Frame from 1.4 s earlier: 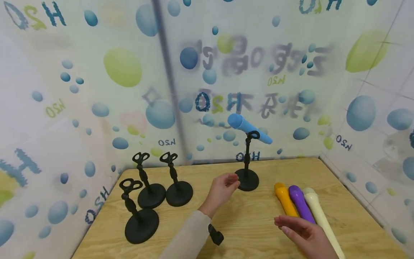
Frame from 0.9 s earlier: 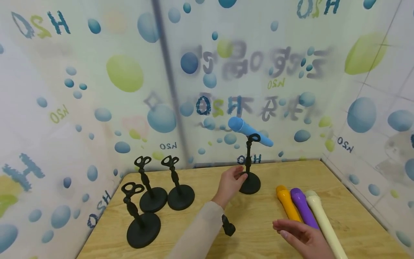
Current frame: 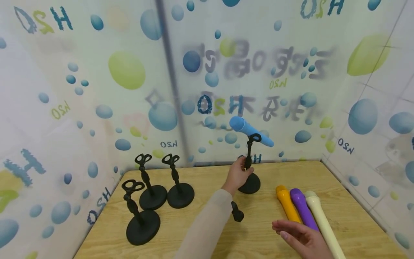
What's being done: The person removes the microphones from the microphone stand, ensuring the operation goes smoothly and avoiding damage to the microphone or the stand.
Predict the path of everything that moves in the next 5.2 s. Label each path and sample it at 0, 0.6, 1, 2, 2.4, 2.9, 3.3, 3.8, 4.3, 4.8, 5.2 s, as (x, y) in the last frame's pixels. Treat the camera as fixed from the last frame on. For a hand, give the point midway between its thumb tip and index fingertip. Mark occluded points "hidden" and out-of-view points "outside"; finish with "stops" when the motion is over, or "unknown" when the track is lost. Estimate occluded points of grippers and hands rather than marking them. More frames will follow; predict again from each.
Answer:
blue microphone: (250, 131) (250, 137) (248, 147) (233, 170) (231, 178) (231, 184) (231, 186) (229, 187) (230, 190) (228, 189) (226, 189)
black microphone stand: (248, 164) (248, 170) (246, 181) (234, 206) (231, 214) (230, 219) (231, 222) (232, 224) stops
left hand: (247, 163) (248, 169) (246, 179) (233, 203) (230, 211) (230, 216) (230, 222) (231, 226) (233, 230) stops
right hand: (274, 224) (270, 226) (269, 224) (266, 216) (269, 200) (254, 185) (239, 179) (227, 180) (218, 188) (215, 188) (212, 187)

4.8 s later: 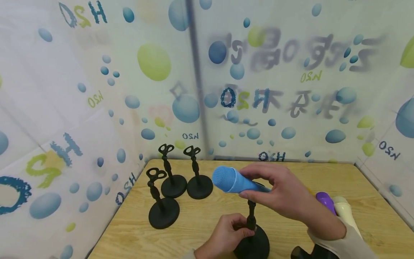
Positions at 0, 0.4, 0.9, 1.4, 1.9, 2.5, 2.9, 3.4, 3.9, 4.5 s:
blue microphone: (250, 188) (249, 187) (246, 186) (245, 186) (244, 186) (235, 181) (233, 180) (231, 179) (229, 177) (222, 175)
right hand: (236, 185) (233, 184) (230, 182) (228, 182) (227, 182) (216, 177) (214, 176) (212, 176) (209, 174) (202, 171)

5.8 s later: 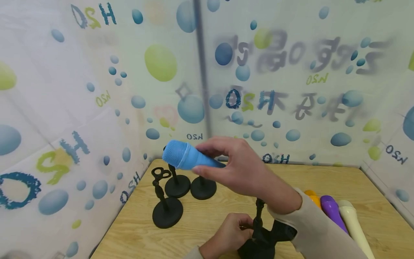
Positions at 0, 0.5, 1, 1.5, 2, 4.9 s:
blue microphone: (213, 165) (218, 163) (245, 168) (278, 178) (307, 187) hidden
right hand: (191, 160) (198, 159) (225, 160) (260, 158) (286, 162) unknown

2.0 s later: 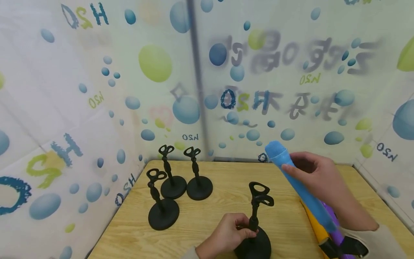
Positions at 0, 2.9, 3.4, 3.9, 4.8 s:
blue microphone: (300, 186) hidden hidden (368, 234) (368, 234)

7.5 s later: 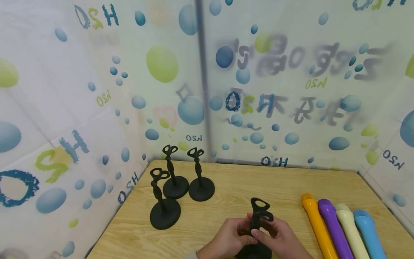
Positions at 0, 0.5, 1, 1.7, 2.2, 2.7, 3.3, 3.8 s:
black microphone stand: (254, 231) (255, 231) (254, 230) (249, 229) (232, 224) (215, 220) (200, 213) hidden
left hand: (256, 235) (255, 237) (256, 236) (250, 235) (233, 231) (217, 226) (201, 219) unknown
right hand: (247, 220) (248, 222) (250, 222) (258, 219) (245, 214) (233, 213) (222, 216) unknown

